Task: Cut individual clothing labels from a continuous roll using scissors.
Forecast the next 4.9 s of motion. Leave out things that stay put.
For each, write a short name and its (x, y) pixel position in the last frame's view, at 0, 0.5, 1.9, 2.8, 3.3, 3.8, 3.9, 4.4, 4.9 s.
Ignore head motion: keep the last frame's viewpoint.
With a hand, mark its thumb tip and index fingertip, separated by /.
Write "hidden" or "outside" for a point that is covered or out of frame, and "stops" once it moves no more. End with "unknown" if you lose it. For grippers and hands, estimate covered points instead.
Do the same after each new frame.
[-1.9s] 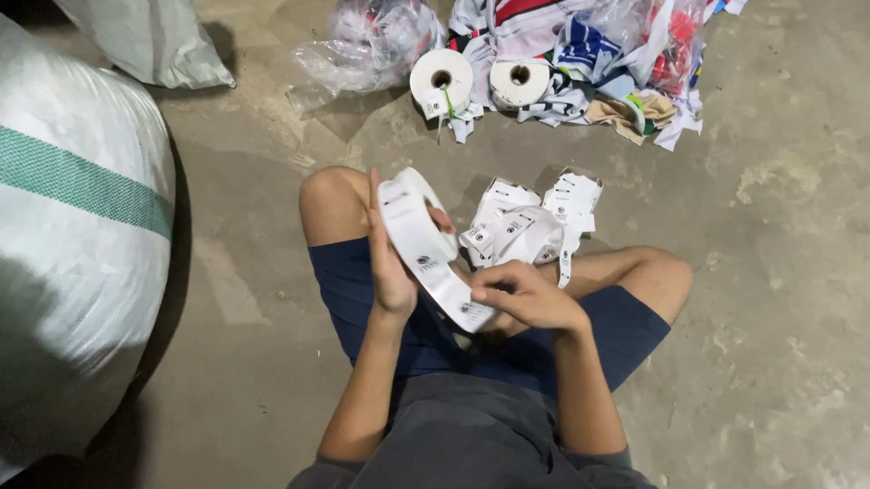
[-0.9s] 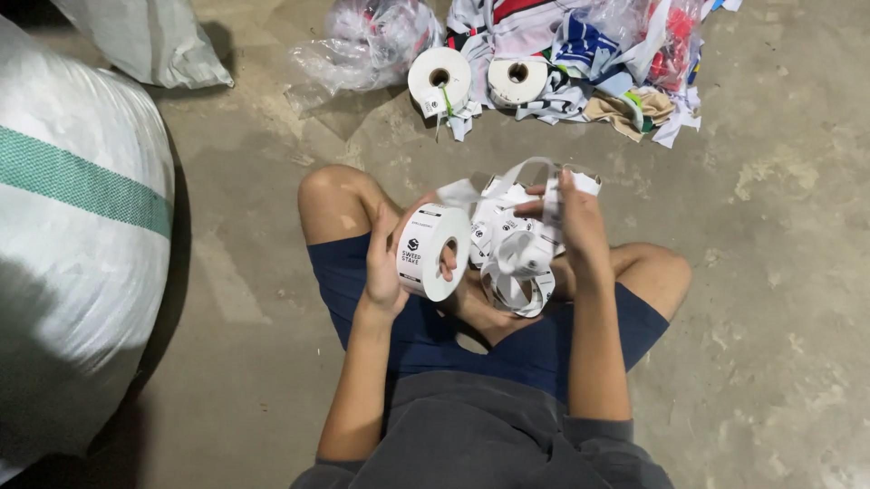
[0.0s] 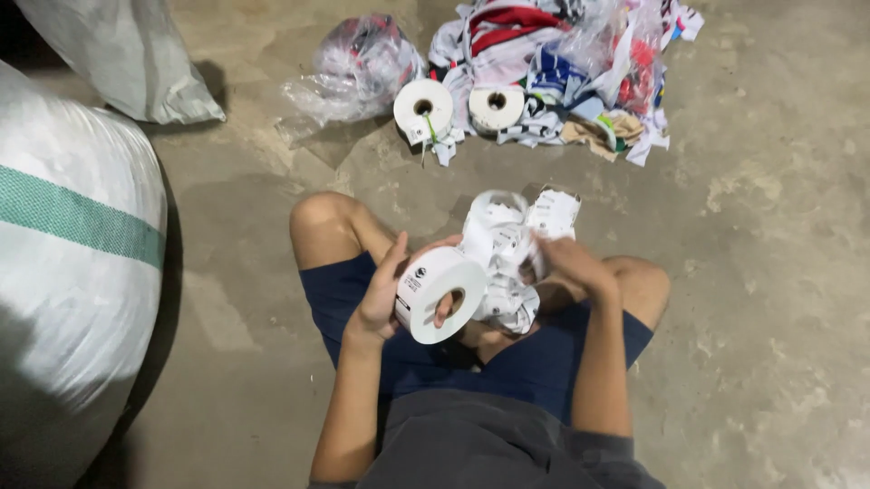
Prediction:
white label roll: (440, 295) (410, 235) (440, 262) (411, 188) (408, 176) stops
unrolled white label strip: (502, 265) (485, 274) (498, 279) (485, 258) (486, 253) (494, 249) (497, 250) (489, 219) (448, 113)
left hand: (393, 236)/(459, 237) (354, 226)/(375, 190) (378, 222)/(437, 199) (436, 186)/(394, 159) (425, 199)/(422, 160) (513, 303)/(494, 220) (503, 292)/(491, 235) (474, 214)/(465, 194) (458, 168)/(417, 129)
right hand: (531, 234)/(539, 262) (473, 297)/(459, 285) (509, 236)/(478, 223) (492, 246)/(519, 239) (507, 240)/(545, 235) (530, 238)/(530, 230) (533, 244)/(536, 229) (530, 215)/(538, 210) (516, 165)/(539, 160)

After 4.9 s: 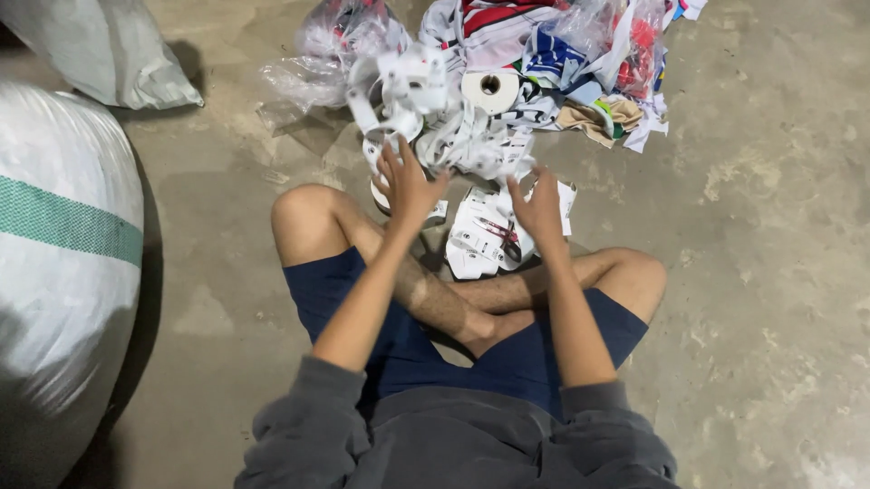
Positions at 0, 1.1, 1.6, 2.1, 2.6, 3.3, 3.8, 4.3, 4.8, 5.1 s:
unrolled white label strip: (435, 120) (489, 268) (453, 259) (452, 272) (355, 209) (421, 236) (407, 218) (427, 215) (428, 217) (423, 212)
red-handled thread snips: (503, 236) (503, 236) (503, 236) (503, 236) (503, 236) (519, 241) (515, 242) (482, 190) (467, 211) (474, 207)
left hand: (446, 178)/(402, 138) (487, 298)/(482, 299) (447, 252)/(465, 248) (458, 264)/(455, 255) (341, 205)/(330, 195) (446, 257)/(441, 262) (417, 234)/(411, 237) (450, 261)/(447, 265) stops
right hand: (508, 176)/(533, 169) (521, 220)/(526, 216) (463, 293)/(463, 287) (453, 313)/(456, 299) (488, 252)/(494, 233) (510, 232)/(517, 237) (515, 248)/(522, 254) (486, 198)/(488, 200) (464, 210)/(464, 210) (471, 201)/(480, 210)

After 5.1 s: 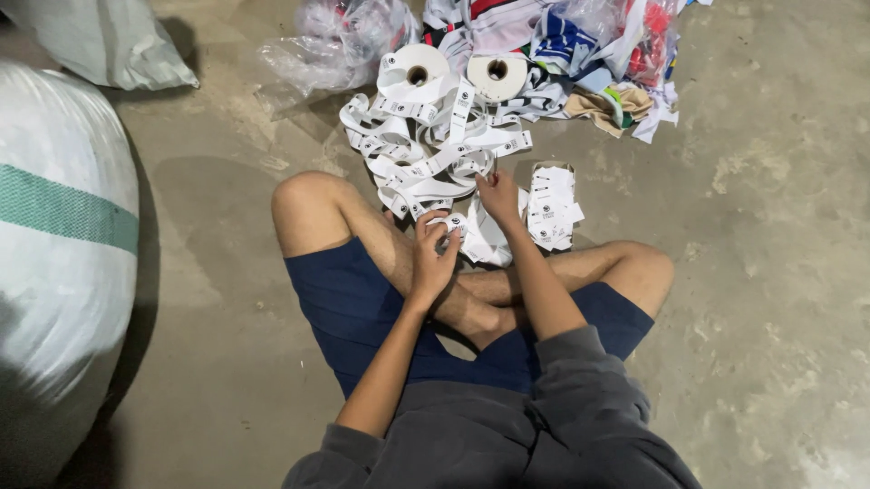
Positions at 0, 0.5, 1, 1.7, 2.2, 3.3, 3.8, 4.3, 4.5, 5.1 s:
unrolled white label strip: (432, 183) (438, 205) (430, 222) (465, 245) (452, 261) (466, 270) stops
red-handled thread snips: (485, 177) hidden hidden (519, 224) stops
left hand: (457, 230)/(452, 238) (466, 235)/(460, 243) (466, 245)/(465, 239) (496, 314)/(490, 308) (454, 250)/(454, 252) (497, 305)/(495, 296) (500, 311)/(497, 302) (497, 305)/(500, 304) (495, 303)/(498, 300) (500, 296)/(505, 297)
right hand: (479, 175)/(488, 184) (489, 206)/(499, 215) (503, 229)/(518, 218) (430, 211)/(429, 203) (478, 234)/(465, 233) (505, 312)/(506, 308) (514, 309)/(512, 306) (515, 307)/(512, 309) (516, 308)/(511, 309) (512, 302)/(512, 307)

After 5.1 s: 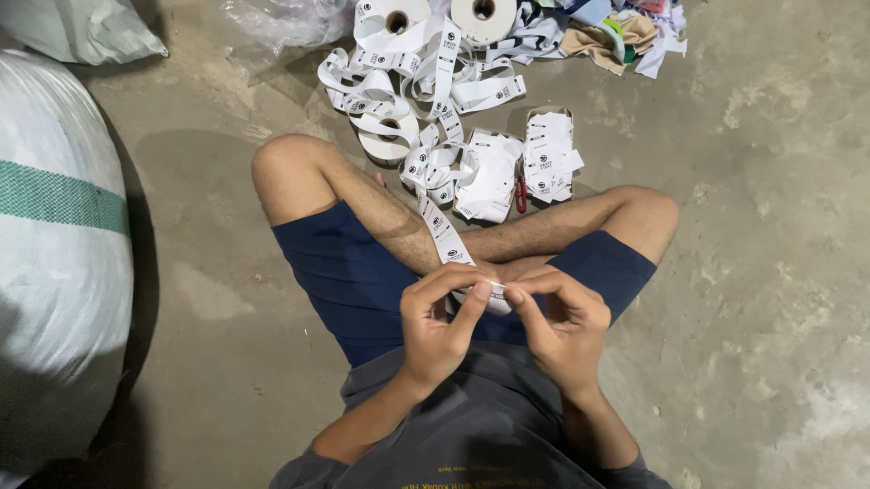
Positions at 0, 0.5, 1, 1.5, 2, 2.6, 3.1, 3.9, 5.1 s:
unrolled white label strip: (457, 255) (444, 253) (354, 292) (454, 269) (455, 266) (465, 279) (467, 280) (482, 286) (496, 296)
red-handled thread snips: (521, 193) (521, 193) (531, 202) (541, 212) (551, 221) (538, 298) (538, 297) (545, 298) (554, 307)
left hand: (492, 280)/(499, 281) (433, 241)/(439, 234) (278, 293)/(291, 285) (451, 251)/(456, 242) (446, 246)/(458, 243) (458, 265)/(466, 265) (462, 266)/(467, 266) (481, 277)/(479, 280) (499, 287)/(496, 280)
right hand: (507, 285)/(507, 290) (531, 176)/(532, 178) (512, 186)/(527, 187) (526, 196)/(525, 199) (568, 239)/(544, 216) (529, 294)/(546, 268) (529, 298)/(544, 270) (534, 300)/(557, 279) (538, 307)/(558, 288)

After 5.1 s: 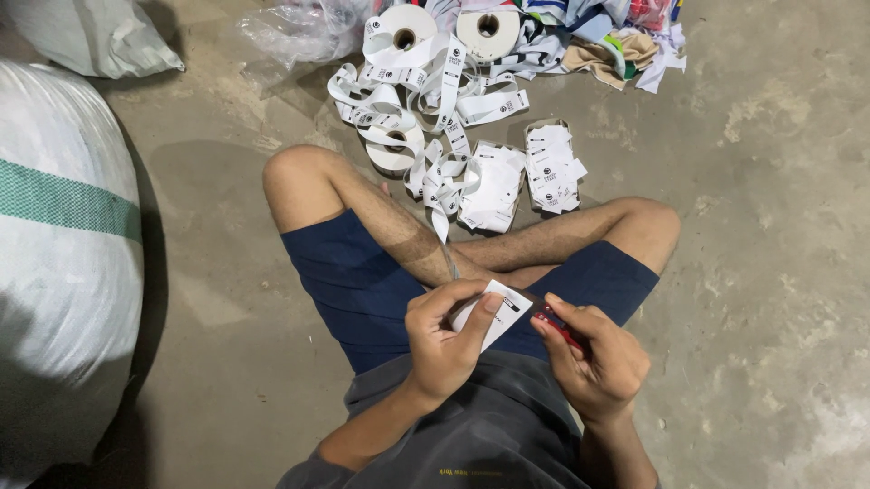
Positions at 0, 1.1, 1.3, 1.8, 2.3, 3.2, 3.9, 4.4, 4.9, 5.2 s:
unrolled white label strip: (496, 307) (502, 312) (501, 306) (473, 268) (310, 251) (385, 240) (424, 243) (441, 250) (515, 271) (509, 271)
red-handled thread snips: (553, 319) (554, 320) (580, 294) (575, 254) (578, 150) hidden (501, 206) (506, 173) (568, 263) (596, 298)
cut white label piece: hidden hidden hidden (503, 277) (539, 165) (482, 200) (490, 201) stops
left hand: (499, 299)/(496, 291) (514, 304)/(514, 298) (508, 291)/(508, 288) (470, 260)/(470, 261) (204, 317)/(186, 318) (352, 264)/(349, 260) (423, 270)/(426, 262) (440, 270)/(440, 260) (514, 300)/(522, 302) (501, 313)/(493, 244)
right hand: (537, 318)/(556, 300) (543, 320)/(557, 300) (572, 307)/(578, 282) (557, 250)/(558, 256) (569, 150)/(564, 155) (502, 175)/(507, 183) (494, 230)/(507, 217) (492, 198)/(501, 178) (527, 266)/(559, 284) (519, 283)/(573, 322)

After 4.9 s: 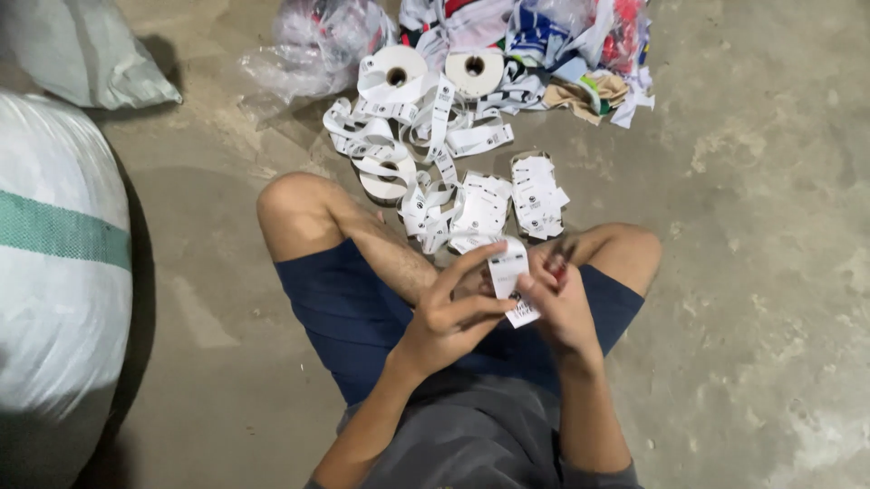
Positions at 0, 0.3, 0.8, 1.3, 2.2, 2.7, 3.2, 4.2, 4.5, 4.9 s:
unrolled white label strip: (510, 278) (506, 276) (530, 301) (514, 300) (516, 293) (515, 296) (521, 299) (517, 286) (490, 284) (494, 288)
red-handled thread snips: (559, 270) (588, 301) (597, 316) (611, 317) (611, 307) (618, 311) (628, 304) (604, 289) (564, 285) (561, 296)
left hand: (511, 305)/(519, 305) (501, 314)/(491, 249) (526, 298)/(531, 287) (510, 302)/(509, 264) (512, 281)/(519, 277) (519, 285)/(527, 277) (522, 285)/(527, 280) (519, 281)/(523, 276) (493, 274)/(499, 266) (495, 282)/(497, 273)
right hand: (520, 274)/(551, 291) (514, 288)/(566, 325) (516, 300)/(569, 338) (532, 296)/(577, 336) (529, 290)/(574, 330) (527, 289)/(573, 332) (536, 289)/(585, 331) (539, 278)/(582, 312) (563, 285)/(554, 257) (554, 306)/(568, 287)

